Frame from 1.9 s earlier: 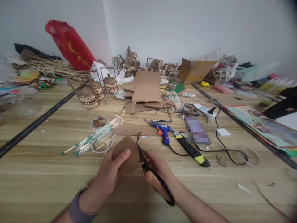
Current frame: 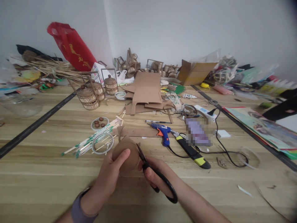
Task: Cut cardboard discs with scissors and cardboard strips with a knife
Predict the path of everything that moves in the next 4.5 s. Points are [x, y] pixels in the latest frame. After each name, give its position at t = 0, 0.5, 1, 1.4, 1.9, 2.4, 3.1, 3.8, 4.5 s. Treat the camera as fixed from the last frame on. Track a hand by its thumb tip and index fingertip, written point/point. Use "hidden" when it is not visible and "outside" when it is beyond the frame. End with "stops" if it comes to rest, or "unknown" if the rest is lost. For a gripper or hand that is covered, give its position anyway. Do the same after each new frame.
left hand: [130, 147]/[129, 144] [133, 152]/[131, 146] [133, 152]/[131, 146] [134, 152]/[132, 145] [134, 152]/[131, 145] [133, 153]/[131, 147] [133, 152]/[132, 146] [133, 153]/[133, 149] [133, 153]/[135, 149]
right hand: [146, 169]/[141, 175] [149, 169]/[144, 176] [148, 169]/[140, 174] [147, 170]/[146, 175] [147, 169]/[144, 175] [147, 170]/[144, 175] [147, 171]/[144, 176] [146, 172]/[145, 178] [145, 173]/[146, 180]

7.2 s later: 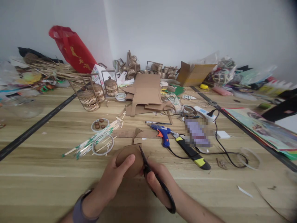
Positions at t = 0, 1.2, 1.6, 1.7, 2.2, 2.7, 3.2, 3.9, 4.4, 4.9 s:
left hand: [134, 153]/[132, 146] [132, 152]/[131, 146] [132, 153]/[131, 149] [133, 152]/[133, 149] [136, 152]/[134, 145] [136, 154]/[132, 146] [135, 153]/[134, 148] [134, 153]/[133, 151] stops
right hand: [149, 174]/[145, 180] [148, 175]/[145, 182] [147, 174]/[144, 182] [148, 174]/[144, 181] [148, 172]/[138, 179] [149, 171]/[141, 179] [148, 173]/[144, 182] [151, 176]/[142, 180] [152, 174]/[144, 180] [150, 175]/[145, 180]

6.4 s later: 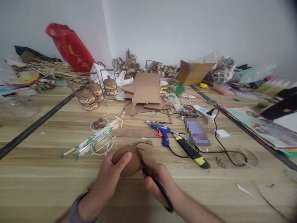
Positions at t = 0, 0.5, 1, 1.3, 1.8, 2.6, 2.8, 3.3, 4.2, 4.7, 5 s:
right hand: [148, 184]/[139, 179] [148, 181]/[143, 181] [148, 181]/[142, 181] [147, 181]/[143, 182] [147, 183]/[144, 183] [144, 178]/[140, 180] [146, 179]/[139, 177] [147, 176]/[143, 180] [147, 175]/[141, 180] [147, 178]/[143, 180] [146, 178]/[142, 182]

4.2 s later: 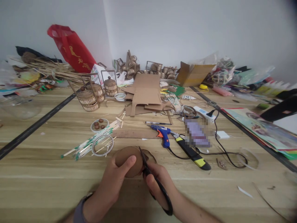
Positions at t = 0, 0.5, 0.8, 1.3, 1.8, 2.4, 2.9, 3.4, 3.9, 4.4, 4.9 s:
brown cardboard disc: [129, 162] [129, 162] [128, 162] [129, 163] [129, 163] [128, 163] [127, 163] [127, 163] [129, 166] [119, 156] [133, 172]
black scissors: [149, 174] [150, 175] [150, 175] [150, 175] [151, 174] [152, 174] [151, 174] [150, 176] [149, 174] [153, 170] [158, 165]
left hand: [136, 154]/[134, 152] [136, 153]/[136, 152] [134, 154]/[133, 151] [136, 155]/[134, 151] [136, 156]/[134, 151] [135, 156]/[133, 153] [135, 157]/[133, 153] [134, 154]/[133, 150] [137, 157]/[134, 155] [123, 142]/[120, 140] [141, 162]/[143, 159]
right hand: [148, 177]/[142, 181] [148, 179]/[144, 181] [147, 179]/[142, 183] [147, 182]/[141, 180] [150, 179]/[143, 182] [149, 178]/[146, 183] [148, 180]/[144, 183] [140, 187]/[141, 178] [148, 179]/[145, 183] [141, 171]/[140, 176] [145, 163]/[144, 163]

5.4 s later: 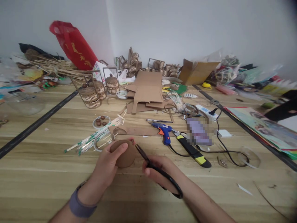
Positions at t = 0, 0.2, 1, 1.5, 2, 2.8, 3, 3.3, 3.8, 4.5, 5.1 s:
brown cardboard disc: [123, 154] [125, 155] [131, 162] [131, 163] [131, 163] [132, 163] [132, 164] stops
black scissors: [153, 167] [152, 168] [151, 169] [151, 171] [150, 170] [151, 171] [151, 171] [151, 171] [151, 172] stops
left hand: [130, 142]/[131, 139] [132, 144]/[133, 141] [138, 153]/[138, 149] [138, 153]/[137, 152] [138, 153]/[137, 152] [139, 154]/[137, 153] [138, 154]/[137, 153] [139, 154]/[137, 153] [138, 154]/[136, 154] stops
right hand: [142, 169]/[146, 175] [141, 173]/[147, 178] [146, 174]/[139, 173] [147, 178]/[136, 172] [147, 176]/[140, 177] [149, 174]/[148, 177] [149, 174]/[148, 178] [149, 175]/[148, 180] [148, 175]/[148, 180] [147, 176]/[149, 182] [149, 178]/[145, 181]

